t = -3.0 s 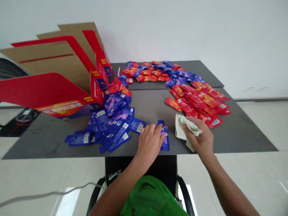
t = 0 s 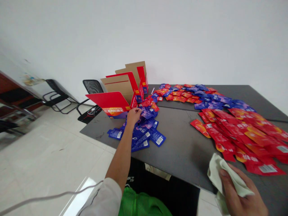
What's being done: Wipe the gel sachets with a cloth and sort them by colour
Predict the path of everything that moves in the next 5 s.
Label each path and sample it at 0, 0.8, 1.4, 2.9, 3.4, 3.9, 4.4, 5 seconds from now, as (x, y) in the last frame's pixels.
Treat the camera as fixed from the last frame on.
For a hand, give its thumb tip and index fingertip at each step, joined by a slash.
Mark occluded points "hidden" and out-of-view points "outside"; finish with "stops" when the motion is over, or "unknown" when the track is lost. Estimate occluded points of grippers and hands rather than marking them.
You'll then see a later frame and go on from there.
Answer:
white cloth: (222, 178) (223, 179) (221, 177) hidden (219, 174) (221, 174) (220, 175) (183, 158)
red gel sachet: hidden hidden hidden hidden (186, 90) (197, 151) (184, 157) (183, 153)
left hand: (140, 111)/(142, 112) (141, 112)/(141, 113) (176, 116)/(172, 120) (176, 100)/(174, 96) (181, 92)/(184, 90) (189, 155)/(197, 151) (185, 179)/(186, 172) (184, 182)/(188, 175)

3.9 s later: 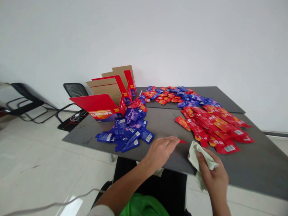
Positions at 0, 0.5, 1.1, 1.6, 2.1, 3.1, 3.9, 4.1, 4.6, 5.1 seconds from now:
white cloth: (199, 158) (199, 159) (170, 150) (172, 146) (173, 129) (169, 155) (170, 154) (169, 136) (197, 149) (203, 158)
red gel sachet: (180, 142) (170, 149) (169, 146) (170, 148) (170, 149) (169, 147) (170, 147) (170, 150) (170, 149) (172, 148)
left hand: (173, 146)/(179, 142) (172, 168)/(173, 162) (172, 171)/(175, 165) (170, 171)/(173, 168) (170, 170)/(173, 167) (170, 170)/(173, 169) (170, 170)/(173, 170) (169, 170)/(174, 168) (172, 144)/(168, 137) (176, 151)/(171, 135)
right hand: (198, 155)/(202, 150) (198, 154)/(202, 149) (173, 151)/(167, 144) (175, 147)/(168, 138) (175, 131)/(171, 124) (174, 157)/(165, 148) (173, 157)/(165, 148) (171, 138)/(167, 131) (196, 146)/(198, 139) (202, 154)/(204, 149)

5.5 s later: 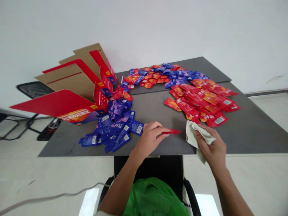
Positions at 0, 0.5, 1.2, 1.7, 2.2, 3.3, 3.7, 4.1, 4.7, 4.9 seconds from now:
white cloth: (196, 136) (195, 133) (182, 126) (169, 114) (163, 120) (163, 125) (160, 138) (166, 113) (180, 109) (183, 108)
red gel sachet: (172, 132) (163, 134) (164, 132) (163, 132) (163, 133) (163, 134) (164, 129) (164, 131) (166, 130) (164, 126)
left hand: (167, 134)/(171, 131) (182, 160)/(181, 144) (164, 156)/(168, 149) (164, 155)/(167, 150) (165, 155)/(167, 150) (165, 155)/(167, 151) (165, 154)/(166, 152) (165, 154)/(166, 151) (176, 140)/(163, 129) (168, 134)/(162, 132)
right hand: (195, 133)/(197, 126) (193, 130)/(195, 123) (180, 125)/(178, 116) (171, 116)/(166, 109) (166, 122)/(161, 115) (166, 125)/(159, 119) (166, 137)/(157, 130) (168, 114)/(163, 108) (179, 106)/(180, 98) (180, 105)/(182, 98)

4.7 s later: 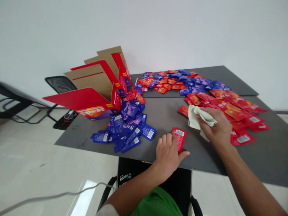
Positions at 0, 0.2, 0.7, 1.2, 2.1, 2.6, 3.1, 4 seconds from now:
white cloth: (198, 120) (201, 119) (203, 118) (202, 120) (186, 146) (189, 147) (188, 147) (186, 144)
red gel sachet: (179, 140) (177, 135) (156, 136) (123, 128) (206, 104) (226, 102) (226, 107) hidden
left hand: (189, 152)/(175, 138) (181, 145)/(174, 141) (156, 132)/(155, 144) (124, 126)/(125, 135) (215, 97)/(210, 107) (236, 96)/(228, 105) (226, 104)/(220, 112) (182, 84)/(179, 84)
right hand: (197, 117)/(200, 109) (199, 116)/(201, 109) (201, 115)/(204, 108) (199, 116)/(201, 109) (180, 144)/(175, 138) (181, 144)/(176, 137) (180, 143)/(175, 134) (179, 141)/(175, 136)

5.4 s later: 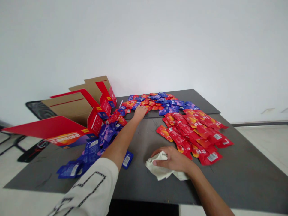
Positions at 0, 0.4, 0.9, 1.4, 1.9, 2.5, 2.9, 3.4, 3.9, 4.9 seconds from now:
white cloth: (160, 167) (160, 167) (161, 165) (166, 157) (166, 150) (166, 147) (160, 160) (152, 149) (147, 165) (148, 160)
red gel sachet: (145, 112) (145, 114) (143, 114) (160, 120) (152, 179) (151, 178) (150, 176) (149, 175) (149, 179) (149, 178)
left hand: (148, 114)/(148, 110) (147, 114)/(147, 110) (147, 113)/(146, 110) (155, 122)/(159, 118) (146, 181)/(154, 185) (159, 203)/(160, 186) (151, 205)/(157, 200) (150, 207)/(157, 198) (148, 208)/(154, 199) (148, 208)/(153, 200)
right hand: (154, 164)/(152, 158) (154, 164)/(152, 158) (154, 163)/(152, 158) (158, 155)/(157, 150) (159, 146)/(159, 141) (161, 142)/(162, 136) (157, 158)/(155, 148) (156, 149)/(149, 143) (150, 165)/(141, 160) (151, 162)/(143, 151)

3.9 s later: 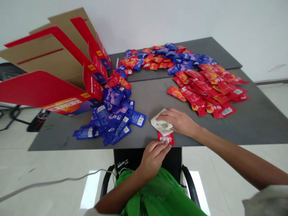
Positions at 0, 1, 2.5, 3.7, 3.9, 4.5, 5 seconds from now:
white cloth: (162, 123) (167, 118) (188, 119) (198, 131) (199, 125) (169, 105) (166, 117)
red gel sachet: (166, 133) (165, 132) (167, 131) (170, 124) stops
left hand: (167, 151)/(172, 146) (167, 152)/(171, 147) (171, 130)/(168, 121) (167, 149)/(170, 141) (170, 152)/(172, 144) (168, 148)/(174, 144) (169, 148)/(174, 145)
right hand: (165, 123)/(156, 120) (169, 120)/(161, 110) (187, 118)/(187, 107) (198, 125)/(200, 119) (196, 123)/(197, 113) (172, 105)/(166, 99) (171, 119)/(162, 113)

